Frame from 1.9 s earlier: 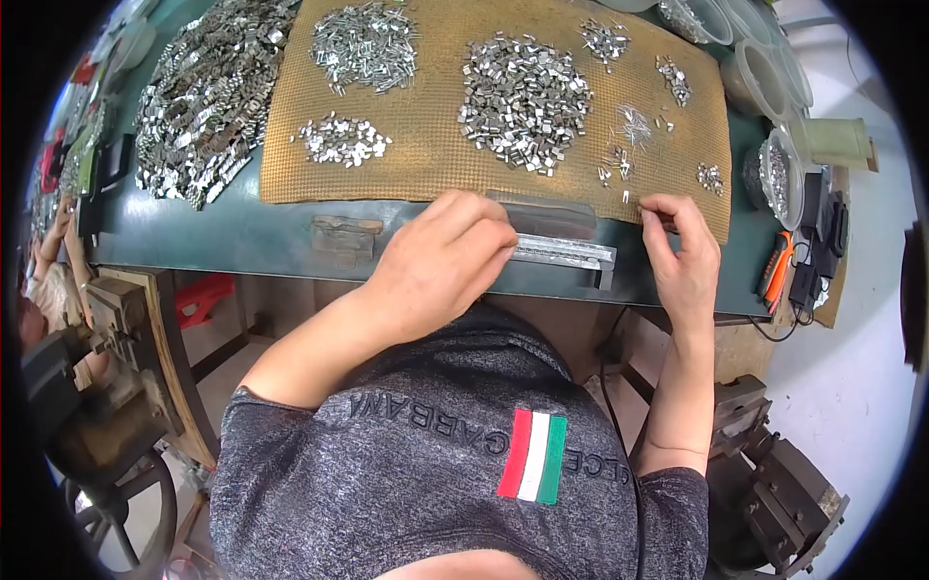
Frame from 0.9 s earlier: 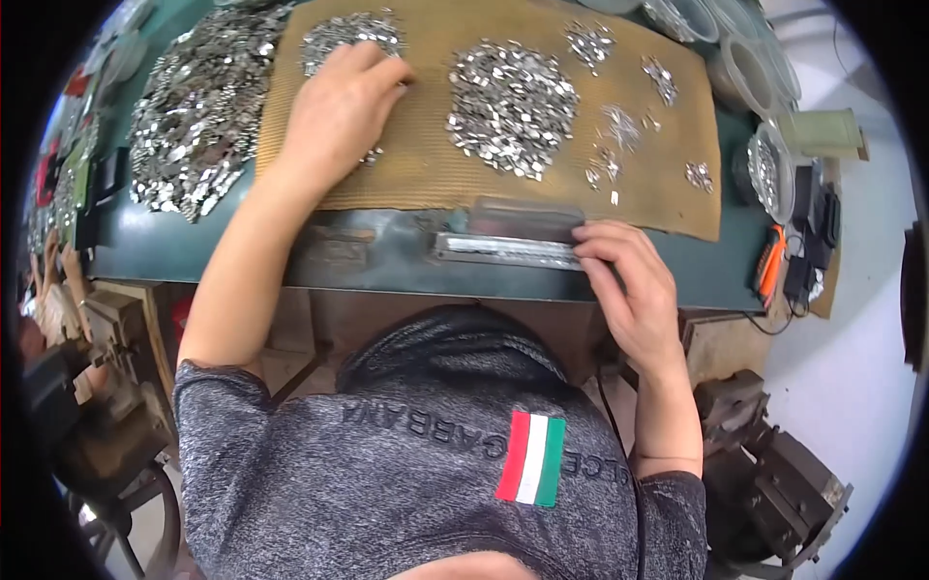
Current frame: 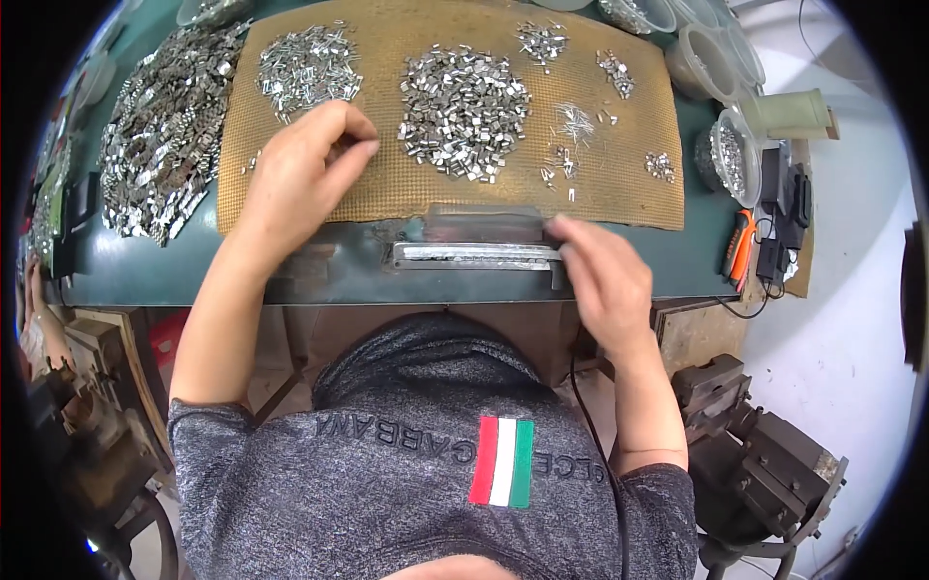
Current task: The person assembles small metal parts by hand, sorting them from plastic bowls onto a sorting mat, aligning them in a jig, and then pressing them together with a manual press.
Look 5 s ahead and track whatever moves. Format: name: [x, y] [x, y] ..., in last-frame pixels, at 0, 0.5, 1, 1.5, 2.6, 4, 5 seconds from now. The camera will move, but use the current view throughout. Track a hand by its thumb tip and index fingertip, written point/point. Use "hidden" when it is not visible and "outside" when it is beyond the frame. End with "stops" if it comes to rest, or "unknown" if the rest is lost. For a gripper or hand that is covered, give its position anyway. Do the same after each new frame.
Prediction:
left hand: [368, 144]/[359, 133] [403, 208]/[394, 193] [405, 214]/[407, 189] [407, 223]/[407, 208] [463, 266]/[465, 257] [357, 83]/[352, 73] [376, 175]/[374, 163]
right hand: [563, 247]/[558, 222] [585, 208]/[588, 201] [558, 254]/[561, 238] [535, 265]/[533, 253] [544, 259]/[541, 244] [577, 222]/[578, 209] [527, 266]/[523, 248]

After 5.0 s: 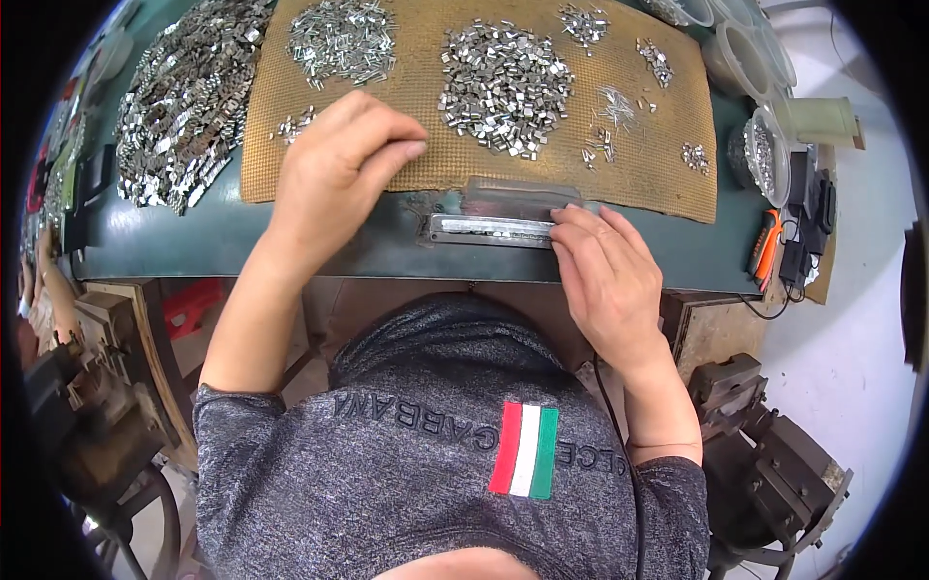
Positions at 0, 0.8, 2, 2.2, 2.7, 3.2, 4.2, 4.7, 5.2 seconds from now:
left hand: [412, 145]/[411, 132] [503, 237]/[510, 225] [369, 90]/[376, 56] [388, 81]/[394, 56] [394, 81]/[396, 69] [374, 72]/[376, 60] [350, 124]/[347, 117] [387, 167]/[400, 150] [469, 210]/[478, 184]
right hand: [563, 247]/[561, 228] [565, 239]/[564, 224] [441, 90]/[442, 78] [512, 124]/[515, 114] [561, 243]/[566, 233] [562, 245]/[564, 238] [413, 89]/[409, 89] [556, 203]/[561, 194] [543, 239]/[546, 230]

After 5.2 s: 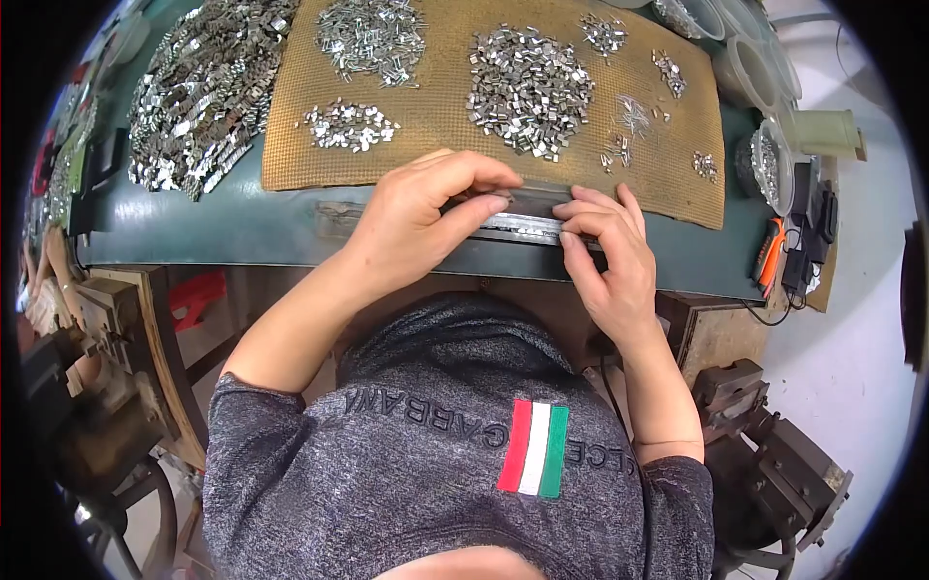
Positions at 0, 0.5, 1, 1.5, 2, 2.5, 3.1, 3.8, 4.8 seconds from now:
long metal jig: [530, 228] [530, 228] [530, 228] [530, 228] [530, 228] [530, 228] [550, 231] [619, 267] [738, 427]
left hand: [496, 204]/[505, 180] [534, 223]/[550, 194] [520, 210]/[524, 194] [497, 198]/[497, 180] [510, 211]/[512, 197] [536, 236]/[535, 224] [513, 250]/[540, 219] [541, 248]/[562, 216] [714, 416]/[721, 404]
right hand: [564, 237]/[568, 228] [556, 229]/[558, 209] [563, 234]/[566, 222] [560, 239]/[563, 230] [563, 239]/[564, 227] [569, 251]/[565, 225] [589, 278]/[600, 228] [621, 322]/[653, 274] [672, 413]/[737, 425]

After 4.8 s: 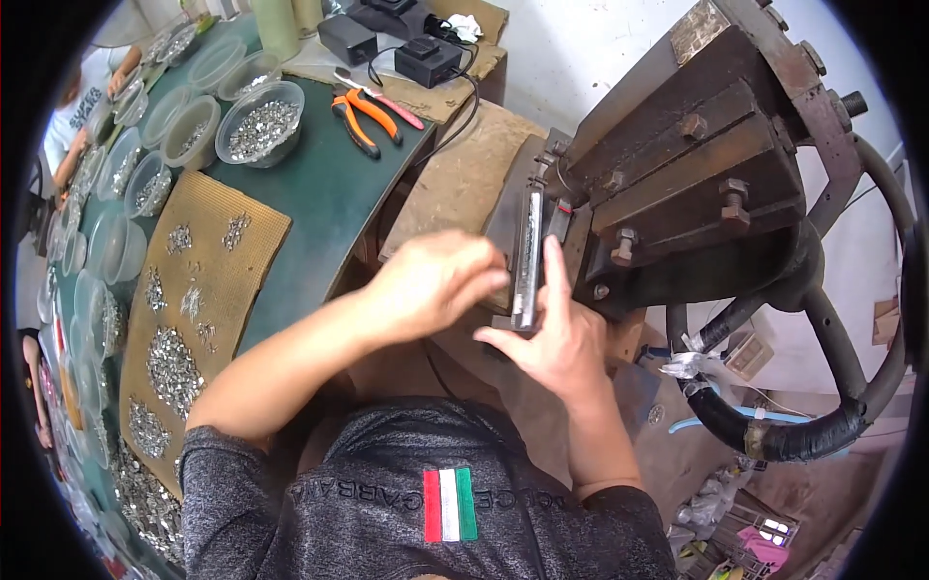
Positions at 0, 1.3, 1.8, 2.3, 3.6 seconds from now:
long metal jig: [528, 254] [525, 237] [541, 220] stops
left hand: [500, 286]/[491, 268] [506, 300]/[494, 276] [532, 272]/[522, 244] [539, 275]/[543, 216] [540, 273]/[540, 217]
right hand: [477, 341]/[552, 234] [859, 387]/[862, 359] [873, 400]/[872, 371] [871, 371]/[874, 359] [882, 355]/[879, 349]

